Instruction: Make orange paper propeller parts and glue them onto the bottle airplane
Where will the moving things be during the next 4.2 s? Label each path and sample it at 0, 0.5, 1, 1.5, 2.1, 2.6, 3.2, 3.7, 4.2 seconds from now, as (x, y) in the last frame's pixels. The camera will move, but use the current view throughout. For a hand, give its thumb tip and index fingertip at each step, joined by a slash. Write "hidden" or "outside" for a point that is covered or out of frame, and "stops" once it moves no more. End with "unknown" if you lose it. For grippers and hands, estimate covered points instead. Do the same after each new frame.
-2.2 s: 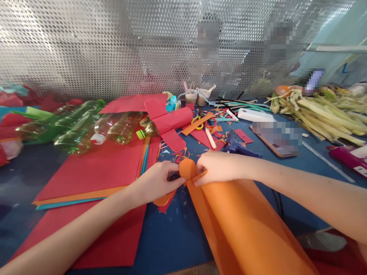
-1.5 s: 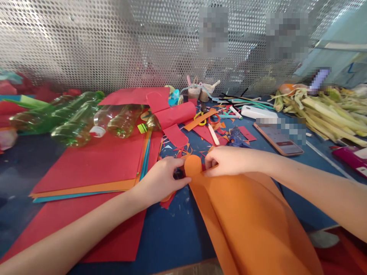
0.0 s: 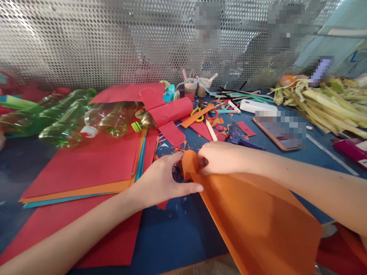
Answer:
orange paper sheet with folded edge: (258, 218) (255, 222) (259, 216) (270, 201) (277, 206) (274, 222) (263, 201) (270, 200) (258, 198)
small rounded orange paper propeller piece: (190, 162) (189, 163) (189, 164) (188, 180) (188, 180) (188, 180) (188, 180) hidden hidden
left hand: (200, 181)/(192, 165) (186, 174)/(190, 164) (181, 154)/(173, 154) (201, 143)/(202, 148) (201, 136)/(189, 151) (192, 148)/(192, 158) (216, 144)/(200, 165) (204, 147)/(194, 168) (210, 146)/(185, 180)
right hand: (201, 171)/(204, 171) (203, 172)/(208, 173) (201, 170)/(204, 171) (201, 140)/(209, 146) (207, 134)/(210, 145) (205, 165)/(211, 163) (205, 126)/(207, 132) (201, 137)/(196, 132) (210, 119)/(209, 125)

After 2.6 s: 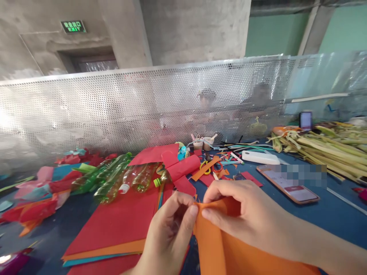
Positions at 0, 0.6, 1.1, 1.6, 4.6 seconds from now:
orange paper sheet with folded edge: (244, 256) (247, 247) (254, 248) (243, 244) (210, 221)
left hand: (196, 205)/(198, 211) (210, 202)/(207, 218) (206, 203)/(202, 219) (208, 203)/(197, 230) (189, 190)/(184, 202)
right hand: (203, 214)/(208, 214) (205, 189)/(207, 192) (203, 196)/(202, 191) (206, 185)/(207, 187) (210, 158)/(211, 162)

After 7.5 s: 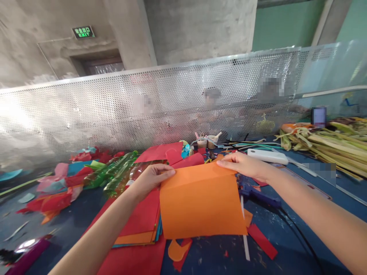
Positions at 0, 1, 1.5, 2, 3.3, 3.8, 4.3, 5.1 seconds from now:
orange paper sheet with folded edge: (202, 202) (203, 205) (196, 237) (195, 239) (194, 251) (193, 244) (201, 231) (199, 212)
left hand: (177, 172)/(176, 176) (176, 178)/(176, 181) (190, 198)/(188, 214) (194, 198)/(193, 211) (201, 210)/(191, 222) (199, 203)/(192, 218) (192, 192)/(186, 205) (176, 166)/(175, 168)
right hand: (214, 166)/(218, 174) (215, 172)/(216, 177) (203, 195)/(206, 199) (201, 199)/(210, 202) (195, 211)/(201, 212) (200, 197)/(206, 202) (210, 178)/(211, 184) (220, 180)/(218, 179)

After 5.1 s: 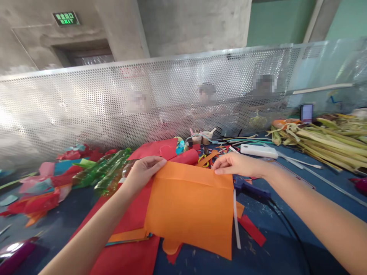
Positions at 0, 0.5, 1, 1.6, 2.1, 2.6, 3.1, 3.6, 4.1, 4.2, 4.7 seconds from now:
orange paper sheet with folded edge: (192, 206) (184, 186) (188, 149) (194, 143) (195, 146) (187, 151) (172, 158) (167, 166) (170, 172) (169, 172) (164, 168)
small rounded orange paper propeller piece: hidden hidden (194, 212) (196, 210) (191, 183) (188, 183) (191, 188) (194, 193) (199, 197) (199, 196) (195, 183)
left hand: (169, 162)/(168, 164) (165, 157)/(164, 162) (154, 150)/(160, 158) (195, 214)/(196, 202) (181, 177)/(176, 178) (193, 188)/(184, 184) (194, 185)/(187, 195) (189, 182)/(187, 194) (184, 180)/(195, 182) (185, 180)/(196, 179) (184, 175)/(186, 179)
right hand: (213, 174)/(212, 174) (212, 168)/(208, 171) (218, 152)/(215, 152) (219, 152)/(218, 150) (218, 153)/(217, 152) (209, 158)/(208, 155) (200, 168)/(199, 174) (221, 163)/(219, 164) (187, 204)/(186, 191) (187, 202)/(186, 194) (220, 161)/(222, 169)

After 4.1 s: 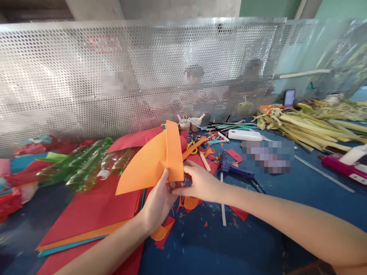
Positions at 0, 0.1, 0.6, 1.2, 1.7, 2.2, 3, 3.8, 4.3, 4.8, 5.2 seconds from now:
orange paper sheet with folded edge: (154, 162) (153, 162) (146, 158) (164, 163) stops
small rounded orange paper propeller piece: (185, 186) (184, 185) (180, 172) hidden hidden hidden hidden hidden hidden hidden hidden
white pen: (205, 161) (205, 161) (205, 161) (193, 155) (184, 162) (187, 163) (185, 169) (208, 140) (211, 142) (215, 145) (215, 145)
scissors with yellow and red handles: (195, 148) (195, 148) (195, 148) (195, 148) (195, 148) (195, 148) (195, 148) (195, 148) (195, 146) (204, 139) (213, 132)
orange paper strip: (194, 147) (194, 147) (194, 147) (194, 147) (194, 147) (194, 147) (194, 147) (194, 147) (194, 147) (196, 142) (197, 138)
left hand: (169, 169)/(181, 171) (170, 169)/(182, 167) (168, 165)/(172, 168) (184, 176)/(200, 191) (184, 177)/(189, 176) (184, 178)/(187, 180) (181, 179)/(185, 185) (187, 180)/(185, 186) (191, 185)/(185, 186) (190, 185)/(185, 188) (189, 185)/(185, 189)
right hand: (172, 194)/(171, 180) (172, 192)/(172, 184) (207, 148)/(208, 156) (192, 153)/(196, 163) (198, 149)/(194, 151) (196, 144)/(199, 147) (192, 157)/(192, 161) (212, 145)/(212, 142) (187, 139)/(189, 136) unknown

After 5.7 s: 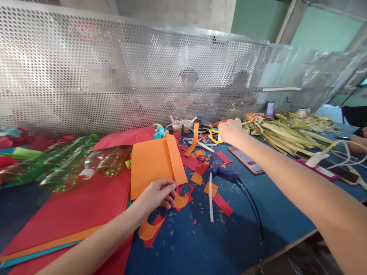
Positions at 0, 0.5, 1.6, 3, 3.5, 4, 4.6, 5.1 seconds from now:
orange paper sheet with folded edge: (157, 165) (157, 165) (158, 156) (121, 145) (133, 139) (141, 143) stops
scissors with yellow and red handles: (214, 135) (197, 144) (198, 148) (174, 185) (174, 182) (175, 185) stops
left hand: (181, 185)/(176, 190) (180, 185)/(177, 190) (182, 185)/(182, 173) (139, 150)/(137, 143) (145, 153)/(144, 152) (152, 163)/(153, 160) (150, 165)/(152, 159) (150, 165)/(152, 160)
right hand: (213, 134)/(214, 130) (188, 156)/(194, 158) (181, 159)/(193, 158) (177, 173)/(178, 207) (181, 165)/(175, 206) (188, 168)/(172, 212) (187, 171)/(174, 214) (186, 169)/(176, 214)

